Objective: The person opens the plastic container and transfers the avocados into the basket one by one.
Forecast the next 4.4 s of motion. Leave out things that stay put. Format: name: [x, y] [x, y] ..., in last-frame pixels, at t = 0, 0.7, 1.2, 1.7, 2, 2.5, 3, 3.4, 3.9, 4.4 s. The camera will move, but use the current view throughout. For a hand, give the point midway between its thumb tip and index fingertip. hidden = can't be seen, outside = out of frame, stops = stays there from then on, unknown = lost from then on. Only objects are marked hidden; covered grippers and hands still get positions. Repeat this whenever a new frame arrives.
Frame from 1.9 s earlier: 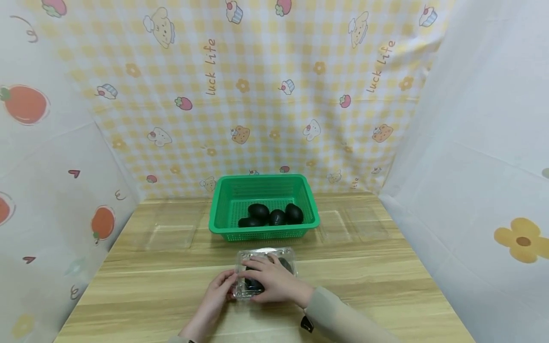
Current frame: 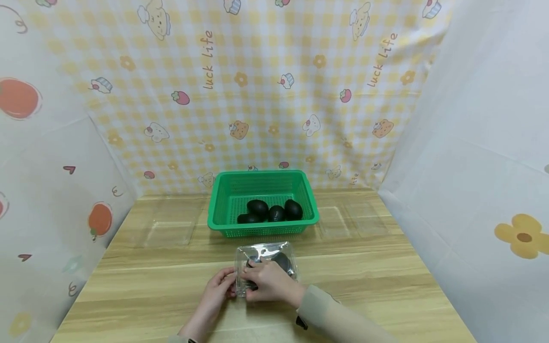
right hand: [238, 285] [238, 283] [250, 281] [269, 279] [273, 279] [274, 276] [276, 273] [275, 271] [272, 262] [271, 253]

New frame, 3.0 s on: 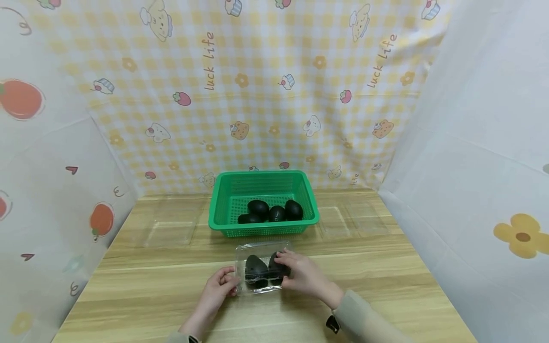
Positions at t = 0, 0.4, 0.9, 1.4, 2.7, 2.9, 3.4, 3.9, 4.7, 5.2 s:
dark avocado: [256, 272] [256, 272] [256, 272] [256, 272] [252, 270] [251, 270] [249, 270] [249, 270] [246, 268] [246, 264]
dark avocado: [279, 269] [279, 269] [279, 269] [279, 269] [277, 277] [275, 279] [271, 284] [267, 289] [257, 290] [253, 289]
left hand: [234, 276] [234, 276] [235, 275] [232, 273] [234, 285] [231, 282] [227, 279] [225, 273] [222, 265] [223, 259]
right hand: [276, 272] [276, 270] [273, 261] [271, 252] [274, 244] [275, 244] [277, 246] [284, 246] [293, 252] [298, 257]

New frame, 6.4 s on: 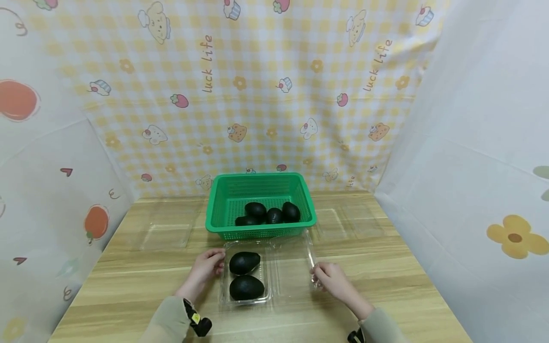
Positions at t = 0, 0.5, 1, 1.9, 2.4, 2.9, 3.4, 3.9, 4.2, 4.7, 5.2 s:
left hand: [221, 255] [220, 253] [220, 251] [220, 264] [221, 271] stops
right hand: [310, 274] [312, 276] [313, 279] [311, 281] [312, 281] [310, 274] [273, 256] [242, 256] [239, 255] [234, 257] [234, 262]

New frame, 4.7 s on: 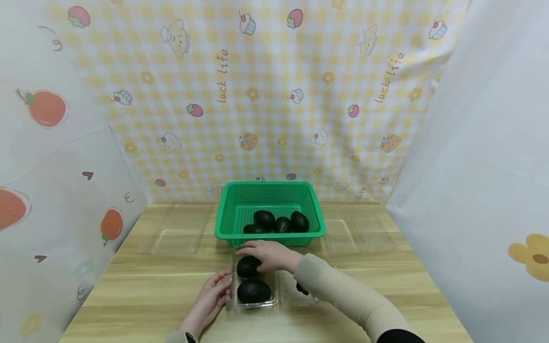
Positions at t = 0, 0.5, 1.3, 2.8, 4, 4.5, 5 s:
dark avocado: [250, 267] [250, 267] [250, 269] [252, 266] [258, 261] stops
right hand: [242, 263] [242, 269] [241, 272] [243, 270] [250, 264] [253, 263] [254, 261]

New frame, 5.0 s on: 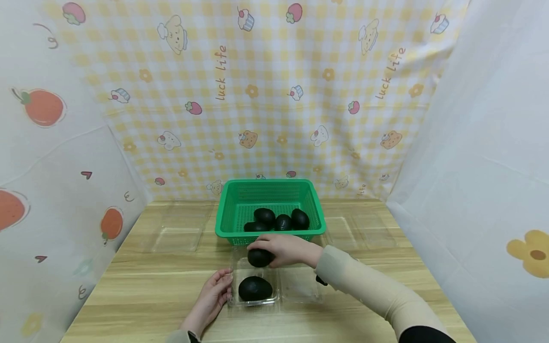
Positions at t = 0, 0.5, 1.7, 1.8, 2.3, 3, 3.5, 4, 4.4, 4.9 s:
dark avocado: [261, 256] [262, 253] [256, 236] [256, 234] [255, 227] [253, 214] [248, 212] [245, 212] stops
right hand: [254, 259] [256, 256] [250, 239] [249, 238] [249, 229] [247, 216] [242, 213] [240, 213] stops

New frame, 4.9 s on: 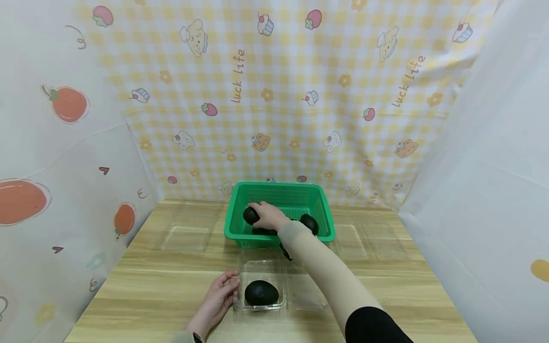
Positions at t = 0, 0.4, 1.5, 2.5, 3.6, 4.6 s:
right hand: [246, 215] [247, 215] [245, 219] [251, 220] [252, 259] [253, 290]

